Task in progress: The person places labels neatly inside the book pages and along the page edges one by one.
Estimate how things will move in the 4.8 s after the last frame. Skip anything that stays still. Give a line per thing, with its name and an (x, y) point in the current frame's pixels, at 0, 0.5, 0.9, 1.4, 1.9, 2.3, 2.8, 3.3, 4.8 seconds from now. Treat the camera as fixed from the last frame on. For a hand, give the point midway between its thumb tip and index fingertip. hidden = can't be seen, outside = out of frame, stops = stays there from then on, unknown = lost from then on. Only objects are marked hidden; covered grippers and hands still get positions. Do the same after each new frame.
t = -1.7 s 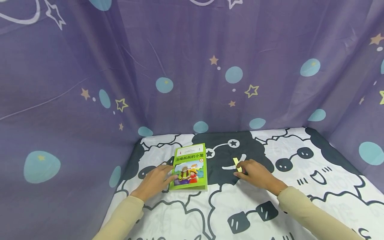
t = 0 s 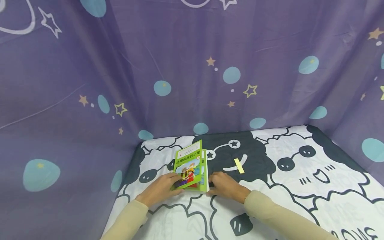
green illustrated children's book: (190, 168) (190, 168) (189, 170) (181, 168) (176, 170) (176, 171) stops
left hand: (179, 185) (173, 187) (172, 186) (168, 181) (166, 179) (168, 178) (167, 181) stops
right hand: (203, 190) (203, 191) (204, 191) (204, 190) (204, 191) (204, 191) (204, 191) (204, 191) (235, 172)

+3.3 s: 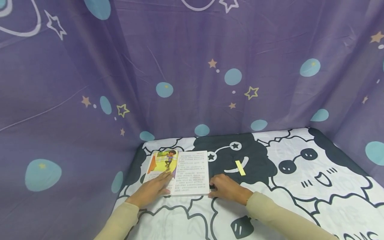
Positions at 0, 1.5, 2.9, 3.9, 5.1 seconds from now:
right hand: (205, 192) (236, 173) (235, 169) (234, 163) (235, 161)

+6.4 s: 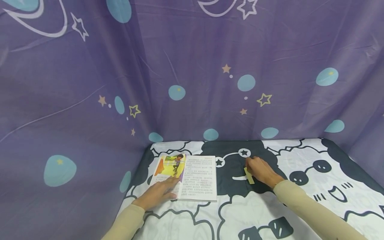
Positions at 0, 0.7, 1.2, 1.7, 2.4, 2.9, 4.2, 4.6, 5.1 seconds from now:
yellow sticky label: (249, 175) (249, 175) (249, 175) (249, 175) (248, 173) (246, 169) (213, 161) stops
right hand: (245, 167) (245, 167) (242, 169) (243, 168) (243, 166) (234, 164) (210, 160) (209, 161) (208, 162)

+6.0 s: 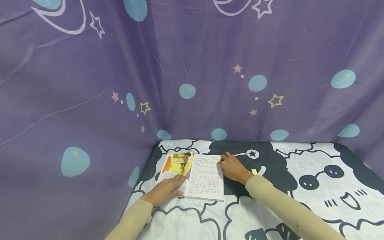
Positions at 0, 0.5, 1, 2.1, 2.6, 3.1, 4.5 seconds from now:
right hand: (217, 166) (231, 169) (243, 176) (254, 181) (252, 178) (250, 174) (251, 171)

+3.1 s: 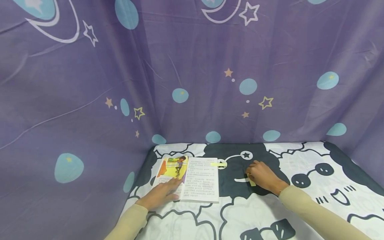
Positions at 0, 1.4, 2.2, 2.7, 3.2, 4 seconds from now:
yellow sticky label: (252, 182) (252, 182) (252, 182) (252, 182) (249, 177) (248, 175)

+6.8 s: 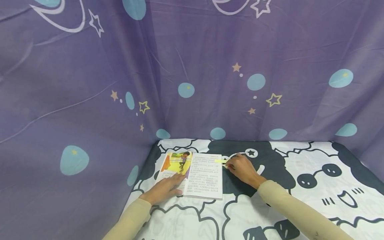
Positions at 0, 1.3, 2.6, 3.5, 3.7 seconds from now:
yellow sticky label: (225, 166) (218, 169) (217, 169) (220, 169) (221, 170)
right hand: (223, 167) (214, 168) (214, 171) (221, 172) (228, 172)

